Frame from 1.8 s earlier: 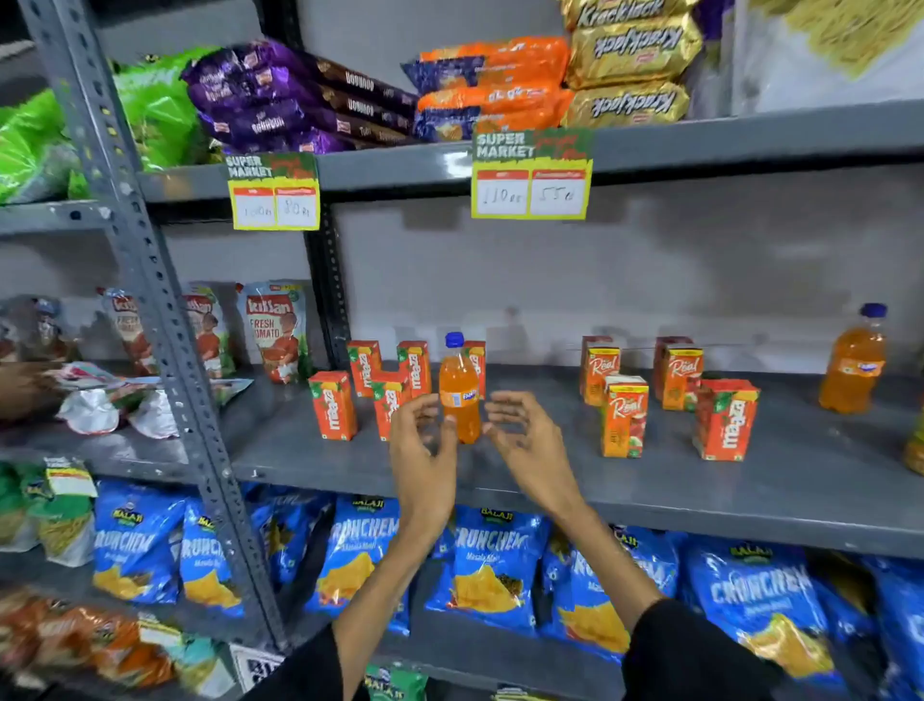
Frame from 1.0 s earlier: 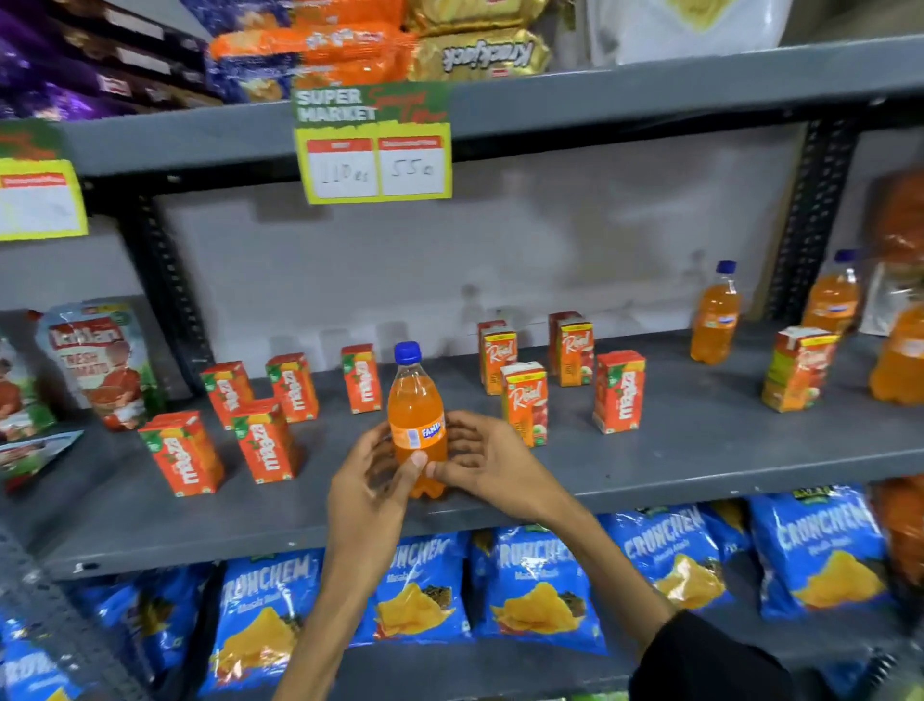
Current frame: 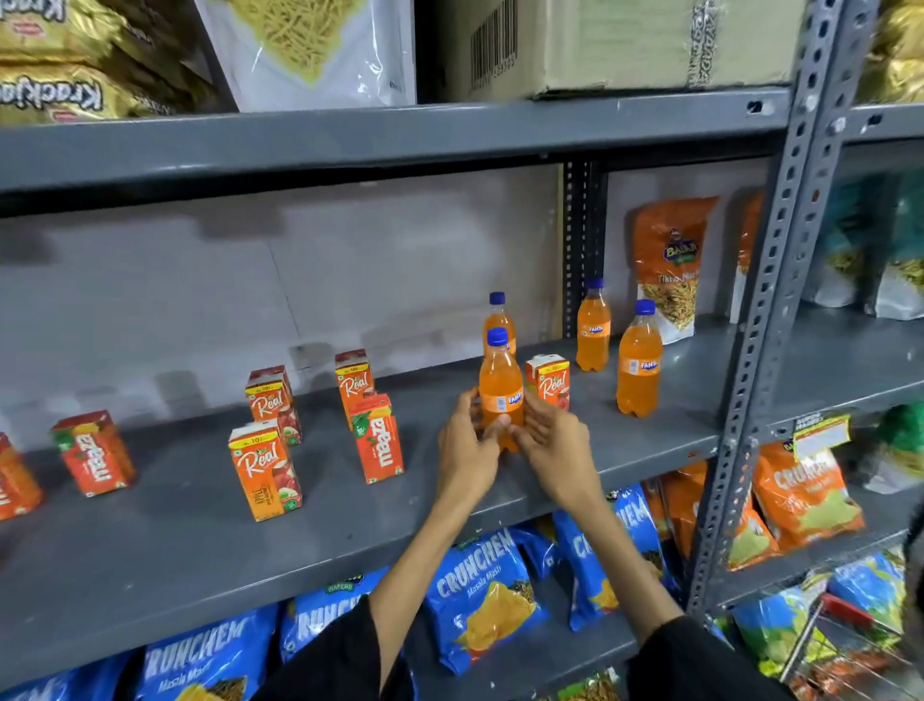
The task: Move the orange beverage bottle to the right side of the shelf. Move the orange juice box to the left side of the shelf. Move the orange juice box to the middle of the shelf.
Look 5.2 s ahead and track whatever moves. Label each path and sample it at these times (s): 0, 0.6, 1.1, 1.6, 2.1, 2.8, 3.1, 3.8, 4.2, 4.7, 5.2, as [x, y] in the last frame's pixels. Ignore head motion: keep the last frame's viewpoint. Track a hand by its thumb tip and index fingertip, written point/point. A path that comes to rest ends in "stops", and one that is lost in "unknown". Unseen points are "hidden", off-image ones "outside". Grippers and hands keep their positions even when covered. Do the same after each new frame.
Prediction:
orange Maaza juice box: [377, 437] [377, 437] [378, 435] [323, 488] [17, 559] [44, 527] [34, 529] stops
orange Real juice box: [549, 384] [549, 384] [549, 384] [549, 384] [549, 384] [549, 384] [549, 384] [549, 384] [551, 385] [538, 418] [387, 439]
left hand: [507, 418]/[487, 391] [461, 435]/[449, 412] [377, 456]/[360, 421] [312, 521]/[294, 475] [1, 601]/outside [24, 566]/[8, 516] [9, 580]/outside [493, 462]/[495, 447] [560, 429]/[548, 400] [517, 439]/[506, 420] [366, 465]/[360, 437]
right hand: [511, 431]/[508, 390] [487, 437]/[483, 408] [389, 457]/[390, 417] [333, 518]/[329, 468] [46, 590]/[47, 537] [53, 554]/[78, 503] [62, 553]/[91, 499] [552, 424]/[552, 406] [562, 408]/[558, 381] [539, 432]/[540, 405] [390, 459]/[393, 426]

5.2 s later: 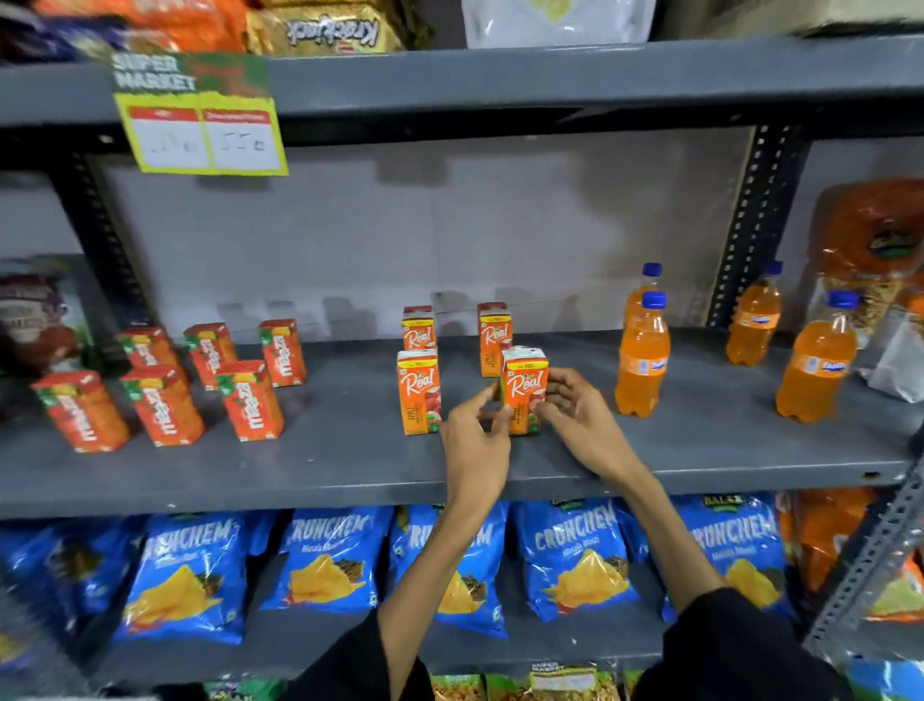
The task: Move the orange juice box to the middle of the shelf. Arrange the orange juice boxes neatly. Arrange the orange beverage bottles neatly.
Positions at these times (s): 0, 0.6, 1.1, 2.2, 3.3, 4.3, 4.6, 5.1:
orange Real juice box: [524, 389] [513, 390] [505, 391] [505, 391] [505, 391] [501, 382] stops
left hand: [508, 407]/[505, 380] [502, 409]/[501, 387] [287, 446]/[290, 433] [171, 430]/[127, 407] [186, 445]/[143, 431] [438, 418]/[396, 401] [437, 418]/[393, 396] [447, 414]/[388, 391]
right hand: [532, 406]/[535, 377] [522, 406]/[545, 364] [341, 435]/[349, 405] [204, 434]/[255, 417] [302, 431]/[315, 420] [482, 419]/[527, 401] [479, 419]/[525, 398] [493, 411]/[536, 387]

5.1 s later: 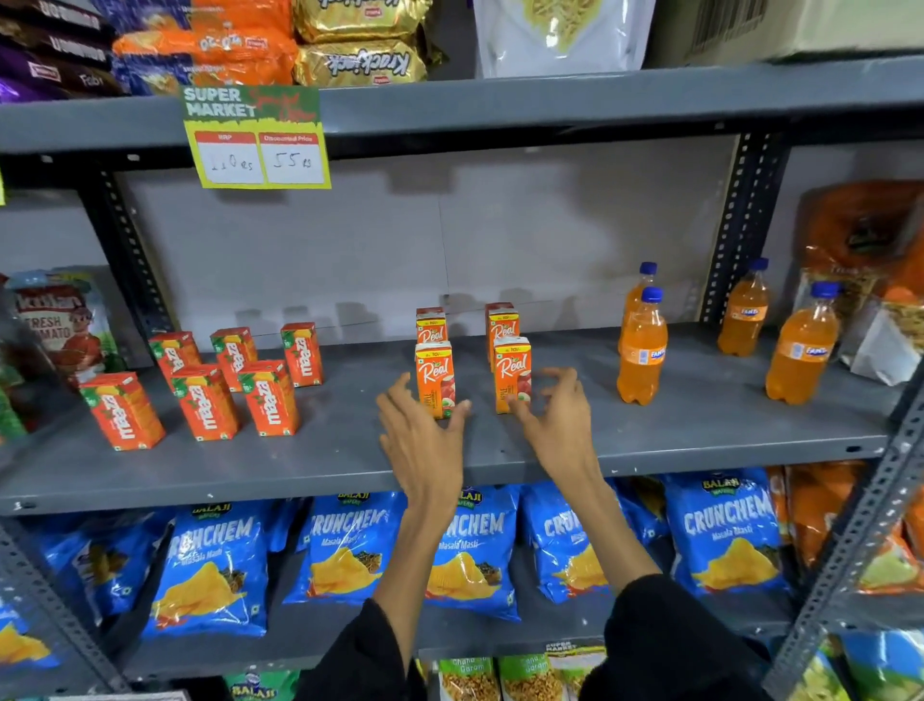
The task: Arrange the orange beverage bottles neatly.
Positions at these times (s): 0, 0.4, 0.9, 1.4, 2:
orange Fanta bottle with blue cap: [642, 348] [642, 348] [672, 348] [690, 347] [699, 348]
left hand: [465, 404]/[410, 384] [632, 387]/[616, 360] [670, 388]/[651, 358] [688, 387]/[666, 359] [679, 393]/[658, 364]
right hand: [508, 400]/[546, 378] [660, 368]/[686, 342] [684, 386]/[681, 354] [705, 386]/[700, 353] [722, 387]/[748, 353]

